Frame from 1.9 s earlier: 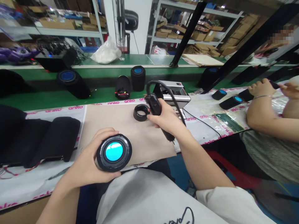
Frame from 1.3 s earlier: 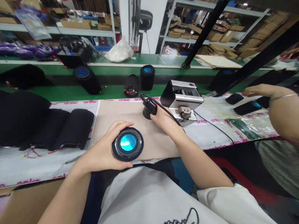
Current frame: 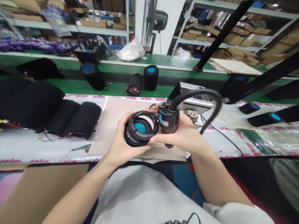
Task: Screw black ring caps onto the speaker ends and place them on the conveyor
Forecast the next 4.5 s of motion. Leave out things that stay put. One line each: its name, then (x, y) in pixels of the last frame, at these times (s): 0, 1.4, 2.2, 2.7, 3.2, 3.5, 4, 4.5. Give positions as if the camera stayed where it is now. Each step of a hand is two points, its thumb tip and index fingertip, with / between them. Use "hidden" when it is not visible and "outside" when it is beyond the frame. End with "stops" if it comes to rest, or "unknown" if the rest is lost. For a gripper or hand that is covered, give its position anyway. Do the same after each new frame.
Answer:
black corded electric screwdriver: (169, 121) (162, 152) (158, 148) (158, 128) (162, 131) (161, 132) (164, 131) (160, 130)
black ring cap: (143, 125) (140, 131) (141, 132) (139, 134) (140, 132) (140, 133) (140, 135) (139, 132)
left hand: (150, 146)/(133, 111) (152, 150)/(135, 113) (151, 151)/(136, 118) (152, 153)/(130, 110) (153, 154)/(131, 110) (152, 154)/(134, 113) (152, 156)/(135, 115) (149, 166)/(132, 112)
right hand: (147, 140)/(151, 110) (154, 151)/(152, 139) (149, 152)/(149, 138) (149, 151)/(138, 121) (143, 151)/(147, 120) (142, 150)/(145, 122) (145, 151)/(145, 122) (143, 147)/(145, 120)

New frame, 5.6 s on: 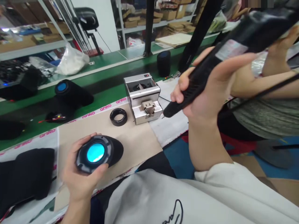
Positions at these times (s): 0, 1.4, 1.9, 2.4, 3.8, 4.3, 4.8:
black corded electric screwdriver: (224, 57) hidden hidden (176, 50) hidden hidden hidden
black cylindrical speaker with blue end: hidden (122, 137) (123, 137) (124, 137) (122, 138) (125, 149) (122, 137)

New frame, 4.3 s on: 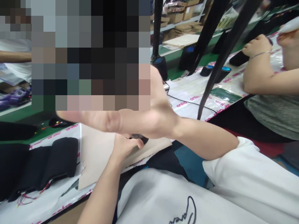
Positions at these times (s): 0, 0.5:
black cylindrical speaker with blue end: (139, 138) (137, 127)
left hand: (148, 139)/(137, 131) (147, 141)/(132, 115)

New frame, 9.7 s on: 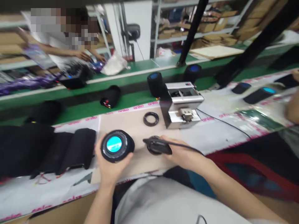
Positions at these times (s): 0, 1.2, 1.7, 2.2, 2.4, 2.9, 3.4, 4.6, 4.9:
black corded electric screwdriver: (159, 147) (159, 152) (170, 143) (161, 150) (171, 143) (157, 141) (151, 133) (157, 136) (157, 139)
black cylindrical speaker with blue end: (117, 146) (114, 149) (117, 151) (121, 156) (124, 150) (134, 145) (134, 146) (135, 147) (135, 148)
black ring cap: (154, 146) (156, 147) (161, 146) (160, 146) (161, 142) (134, 144) (134, 145) (136, 146) (136, 147)
left hand: (131, 150)/(104, 134) (128, 158)/(101, 135) (132, 158)/(107, 137) (132, 172)/(114, 133) (136, 163)/(122, 132) (146, 164)/(129, 123) (147, 164)/(127, 124) (146, 169)/(131, 126) (147, 170)/(131, 127)
right hand: (166, 150)/(160, 143) (167, 154)/(158, 148) (167, 153)/(166, 141) (163, 156)/(157, 145) (165, 152)/(164, 142) (147, 153)/(145, 141) (141, 160)/(138, 130) (144, 156)/(155, 138) (144, 155)/(158, 144)

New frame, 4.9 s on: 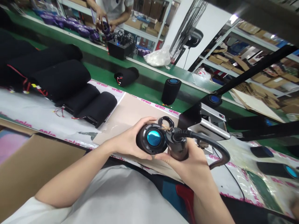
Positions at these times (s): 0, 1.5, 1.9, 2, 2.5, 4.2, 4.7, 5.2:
black corded electric screwdriver: (177, 144) (166, 143) (172, 147) (174, 145) (228, 164) hidden hidden outside
black cylindrical speaker with blue end: (152, 139) (149, 140) (155, 140) (154, 138) (156, 137) (189, 144) (186, 143) (186, 145)
black ring cap: (153, 138) (151, 139) (154, 138) (154, 137) (157, 136) (189, 143) (186, 142) (186, 143)
left hand: (154, 162)/(158, 119) (162, 160)/(149, 119) (159, 177)/(152, 121) (159, 169)/(151, 121) (166, 153)/(158, 123) (198, 160)/(192, 131) (194, 159)/(188, 128) (194, 160)/(188, 129)
right hand: (157, 149)/(174, 149) (159, 150)/(157, 128) (158, 148)/(165, 131) (159, 142)/(165, 128) (198, 152)/(202, 149) unknown

